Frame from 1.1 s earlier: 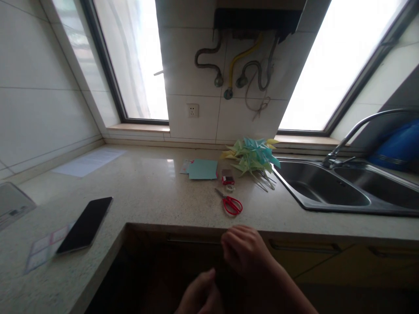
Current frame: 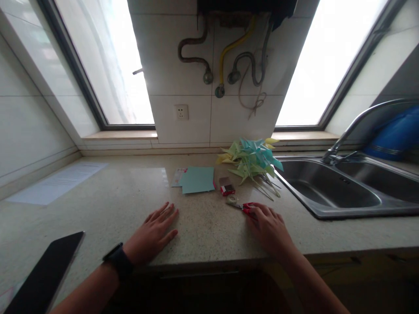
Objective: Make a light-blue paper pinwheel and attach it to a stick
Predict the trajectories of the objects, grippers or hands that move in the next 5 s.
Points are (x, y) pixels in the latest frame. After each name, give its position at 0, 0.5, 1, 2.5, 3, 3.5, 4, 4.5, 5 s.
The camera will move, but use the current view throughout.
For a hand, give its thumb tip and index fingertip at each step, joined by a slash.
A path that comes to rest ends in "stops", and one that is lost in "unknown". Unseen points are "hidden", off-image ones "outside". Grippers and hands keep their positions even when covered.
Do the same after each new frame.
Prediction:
light-blue square paper sheet: (198, 180) (196, 179) (195, 179) (197, 177) (192, 177) (202, 244) (192, 237) (190, 232) (191, 230)
left hand: (175, 230)/(179, 210) (172, 228)/(180, 215) (173, 229)/(180, 214) (174, 229)/(180, 215) (173, 228)/(179, 216) (177, 233)/(187, 222) (187, 265)/(197, 240) (188, 267)/(196, 233) unknown
right hand: (251, 217)/(247, 211) (193, 192)/(193, 183) (202, 185)/(204, 178) (200, 185)/(201, 179) (206, 182)/(204, 170) (226, 253)/(215, 253) (221, 266)/(207, 256) (220, 286)/(205, 270) (219, 286)/(205, 267)

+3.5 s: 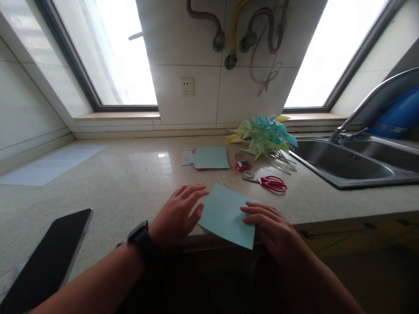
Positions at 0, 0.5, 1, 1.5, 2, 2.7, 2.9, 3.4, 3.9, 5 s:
light-blue square paper sheet: (228, 215) (217, 208) (214, 203) (215, 202) (216, 203) (216, 203) (216, 203) (215, 203) stops
left hand: (201, 204)/(210, 193) (217, 235)/(222, 212) (217, 237)/(218, 206) unknown
right hand: (256, 222)/(244, 223) (252, 234)/(236, 226) (253, 254)/(237, 239) (250, 255)/(235, 236) (249, 255)/(234, 234) (249, 254)/(234, 234) (248, 254)/(233, 234) (249, 256)/(234, 235) (248, 254)/(234, 234) (247, 252)/(234, 234)

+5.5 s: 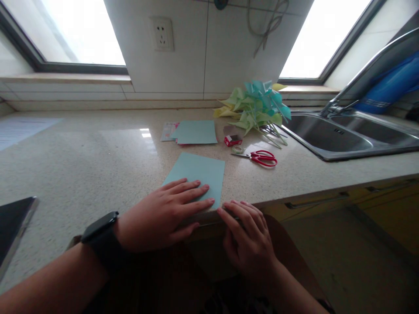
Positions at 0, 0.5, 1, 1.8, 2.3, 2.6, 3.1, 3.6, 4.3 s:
left hand: (196, 224)/(215, 205) (193, 221)/(215, 204) (190, 219)/(215, 204) (191, 219)/(216, 204) (191, 219)/(215, 204) (191, 220)/(215, 205) (190, 219)/(214, 204) (190, 221)/(212, 197) (189, 220)/(212, 197)
right hand: (231, 228)/(219, 211) (229, 224)/(218, 209) (227, 224)/(217, 209) (227, 223)/(216, 205) (231, 228)/(219, 212) (229, 225)/(217, 209) (226, 224)/(216, 207) (224, 221)/(215, 204) (223, 222)/(214, 203)

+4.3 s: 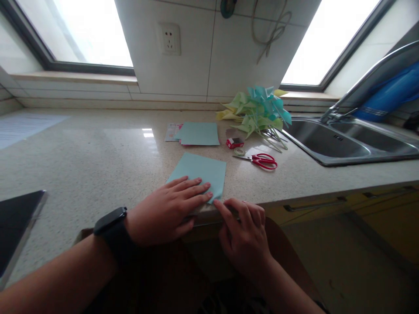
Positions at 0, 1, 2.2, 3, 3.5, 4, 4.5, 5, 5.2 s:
left hand: (192, 218)/(214, 197) (191, 220)/(211, 200) (192, 219)/(212, 200) (192, 218)/(212, 201) (190, 219)/(212, 200) (191, 221)/(207, 204) (192, 222)/(206, 201) (194, 219)/(208, 198) (196, 217)/(211, 190)
right hand: (225, 221)/(216, 202) (223, 218)/(214, 198) (228, 219)/(218, 203) (227, 220)/(215, 203) (226, 218)/(213, 199) (224, 215)/(211, 197) (220, 214)/(209, 192) (215, 215)/(208, 186) (213, 215)/(207, 186)

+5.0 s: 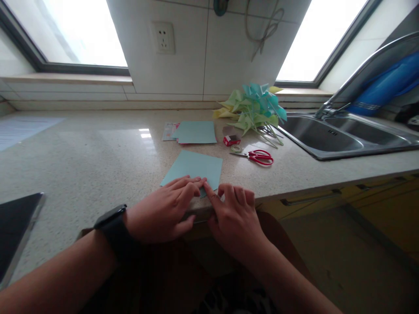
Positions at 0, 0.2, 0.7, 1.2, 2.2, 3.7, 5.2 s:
left hand: (194, 215)/(206, 195) (195, 214)/(209, 187) (196, 212)/(208, 183) (197, 212)/(206, 180) (194, 213)/(202, 183) (192, 215)/(211, 183) (192, 215)/(207, 179)
right hand: (214, 211)/(206, 183) (212, 211)/(205, 183) (209, 214)/(206, 185) (200, 218)/(205, 191) (210, 214)/(206, 189) (221, 212)/(209, 196) (221, 211)/(211, 199)

